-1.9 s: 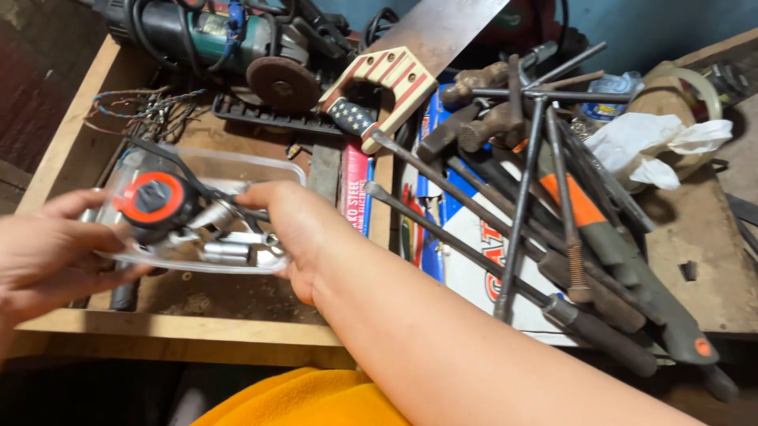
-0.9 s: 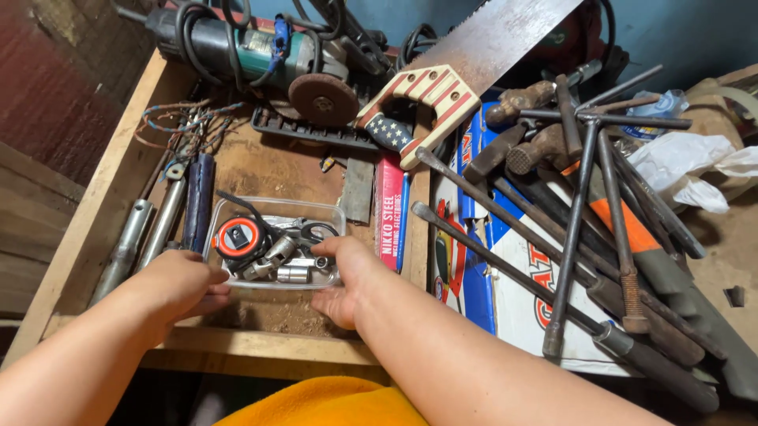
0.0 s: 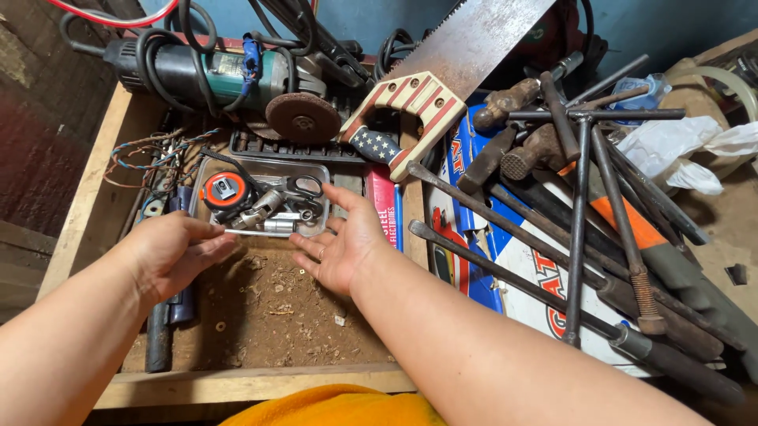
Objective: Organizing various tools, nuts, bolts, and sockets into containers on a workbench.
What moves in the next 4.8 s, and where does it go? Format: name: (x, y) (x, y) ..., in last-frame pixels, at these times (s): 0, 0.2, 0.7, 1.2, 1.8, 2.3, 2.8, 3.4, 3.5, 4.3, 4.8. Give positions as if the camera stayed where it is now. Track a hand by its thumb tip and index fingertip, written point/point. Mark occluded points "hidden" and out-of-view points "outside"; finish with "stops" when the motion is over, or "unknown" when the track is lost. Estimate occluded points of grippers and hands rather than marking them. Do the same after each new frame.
clear rectangular container with tape measure and sockets: (263, 199) (263, 200) (281, 194) (281, 194) (281, 194) hidden hidden hidden hidden hidden hidden
black two-compartment tray of bolts and sockets: hidden hidden hidden hidden (737, 300) (737, 300) (737, 300) (720, 283) (717, 279) (719, 287) (744, 283)
left hand: (213, 226)/(225, 230) (215, 222)/(226, 226) (265, 164)/(294, 178) unknown
right hand: (323, 186)/(307, 213) (329, 186)/(323, 222) (283, 183)/(256, 186) (714, 115)/(689, 27) outside (690, 300)/(673, 300) (640, 332)/(627, 339) (649, 335)/(625, 333) (647, 334)/(623, 331) (666, 330)/(651, 337) (720, 324)/(712, 334)

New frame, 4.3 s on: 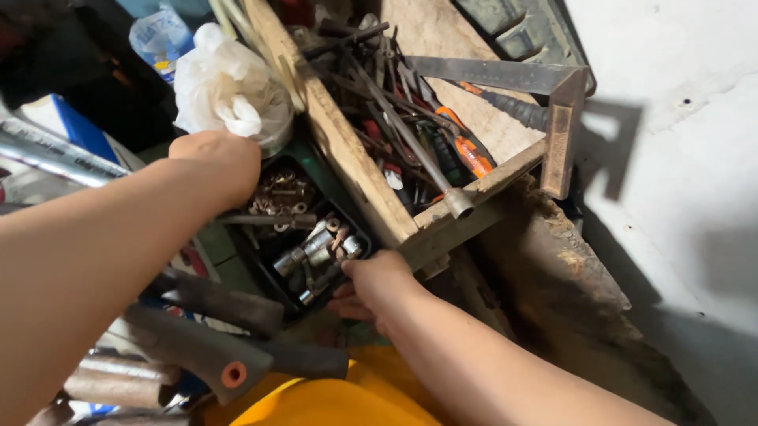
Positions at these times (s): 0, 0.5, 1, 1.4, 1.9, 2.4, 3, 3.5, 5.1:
black two-compartment tray of bolts and sockets: (298, 231) (283, 231) (290, 244) (284, 235) (299, 219) (303, 221) (301, 225) (306, 225) (273, 144)
long thin dark socket wrench: (263, 219) (263, 219) (263, 219) (263, 219) (263, 219) (263, 219) (263, 219) (294, 239) (159, 269)
left hand: (228, 182)/(235, 179) (227, 189)/(212, 186) (228, 194)/(220, 181) (243, 177)/(229, 154) (252, 163)/(239, 142) (249, 166)/(232, 130) (274, 185)/(250, 165) (265, 259)/(269, 226) (185, 104)/(181, 84)
right hand: (346, 263)/(348, 271) (344, 254)/(352, 261) (350, 267)/(376, 267) (342, 266)/(352, 270) (346, 254)/(339, 255) (335, 284)/(314, 263) (336, 286)/(307, 257) (331, 284)/(301, 246) (315, 206)/(317, 188)

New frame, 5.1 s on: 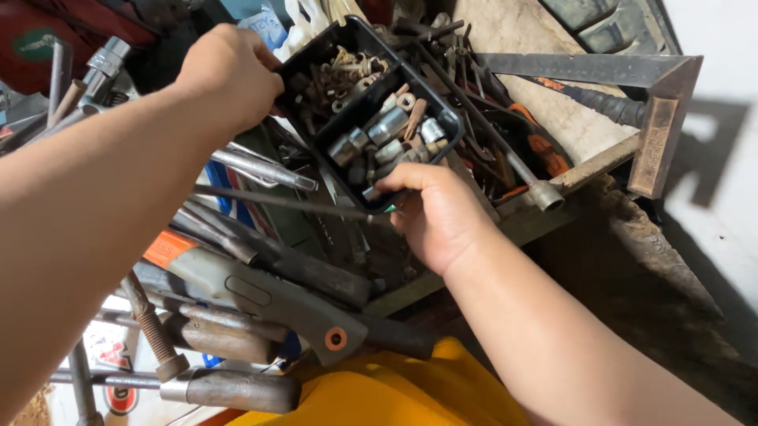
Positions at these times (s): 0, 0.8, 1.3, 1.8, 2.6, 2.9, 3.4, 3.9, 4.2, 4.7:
black two-compartment tray of bolts and sockets: (367, 112) (377, 57) hidden outside (21, 401) (32, 392) (33, 395) (4, 413) outside outside
left hand: (277, 89)/(275, 73) (214, 61)/(213, 71) unknown
right hand: (391, 178)/(393, 163) (420, 135)/(403, 109) outside outside (83, 386)/(84, 378) (105, 373)/(110, 358) (112, 353)/(108, 307) (96, 342)/(94, 298) (49, 344)/(34, 296) (53, 348)/(52, 300)

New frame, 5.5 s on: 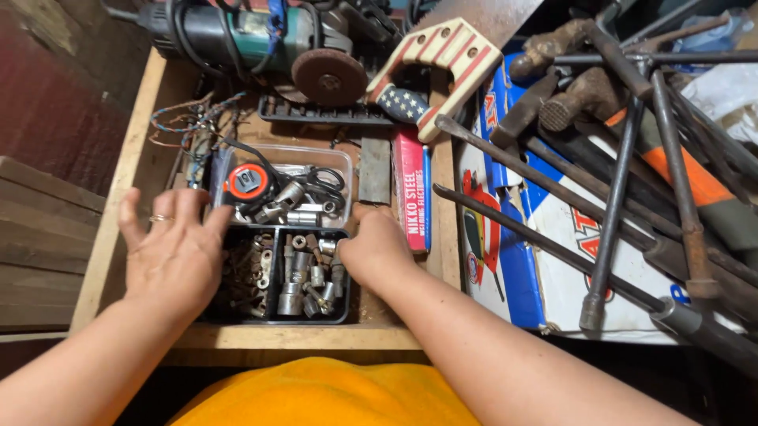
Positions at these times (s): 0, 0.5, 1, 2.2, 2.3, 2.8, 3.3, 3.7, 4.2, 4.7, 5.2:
clear rectangular container with tape measure and sockets: (284, 189) (302, 179) stops
black two-compartment tray of bolts and sockets: (282, 278) (284, 277) (288, 272) (319, 263) stops
round clear tub with white plastic bag and cut bottle: (722, 101) (722, 101) (722, 101) (722, 101) (722, 101) (722, 101) (722, 101) (712, 109) (672, 128) (684, 124) (738, 89)
left hand: (193, 240)/(220, 215) (201, 255)/(224, 219) (201, 249)/(227, 216) outside outside outside outside/(731, 50) (738, 70)/(714, 84) (647, 114)/(644, 122) (648, 141)/(650, 143) (677, 111)/(677, 110)
right hand: (342, 246)/(349, 212) (330, 247)/(334, 224) (334, 250)/(335, 237) outside outside outside outside (737, 163)/(716, 173) (708, 159)/(681, 166) (742, 141)/(699, 149) outside

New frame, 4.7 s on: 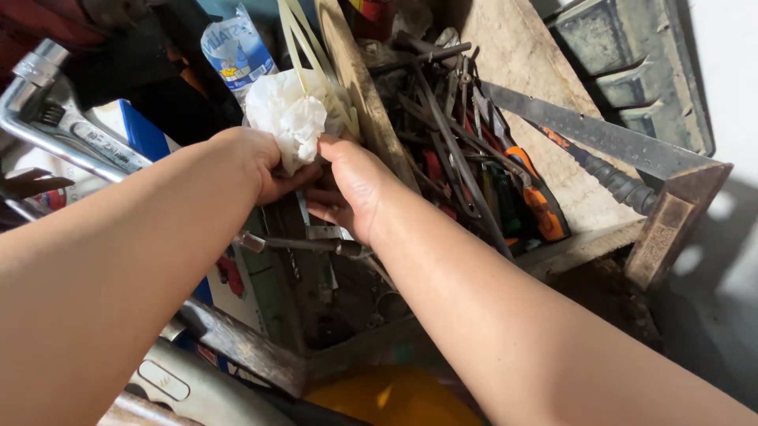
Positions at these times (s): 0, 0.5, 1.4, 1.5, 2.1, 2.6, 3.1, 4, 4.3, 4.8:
round clear tub with white plastic bag and cut bottle: (296, 116) (267, 79) outside outside outside outside outside outside stops
left hand: (296, 140)/(306, 137) (254, 115)/(267, 108) outside outside outside outside outside outside outside outside
right hand: (310, 137)/(300, 151) (297, 115)/(303, 92) outside unknown

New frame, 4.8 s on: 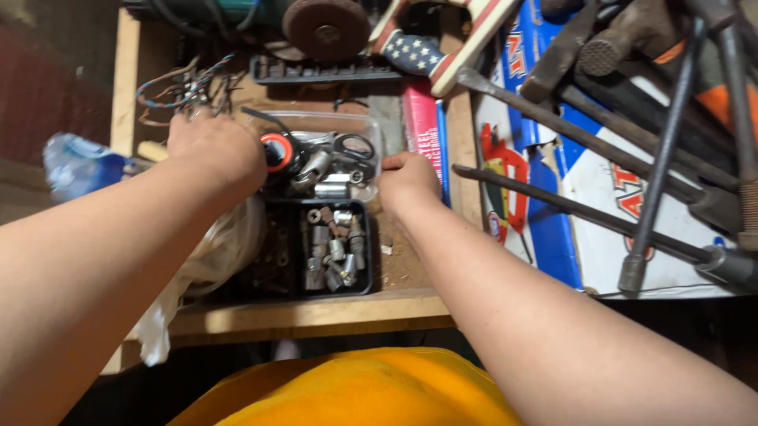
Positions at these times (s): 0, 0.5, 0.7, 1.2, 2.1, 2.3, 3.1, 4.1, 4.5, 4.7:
clear rectangular container with tape measure and sockets: (314, 157) (317, 154) (334, 136) (397, 142) (395, 135) (393, 135) (381, 135) stops
left hand: (246, 157)/(243, 140) (258, 159)/(240, 143) (269, 120)/(257, 91) (363, 111)/(370, 79) (360, 151)/(361, 141) (360, 137)/(359, 137) (346, 151)/(342, 153) (122, 233)/(144, 243) (166, 264)/(164, 260) (188, 266)/(164, 248)
right hand: (383, 180)/(382, 169) (385, 176)/(388, 165) (386, 165)/(393, 167) (433, 199)/(426, 197) (430, 206)/(415, 196) (426, 206)/(409, 201) (414, 238)/(396, 238) (268, 201)/(281, 187) (248, 228)/(254, 181) (268, 223)/(264, 180)

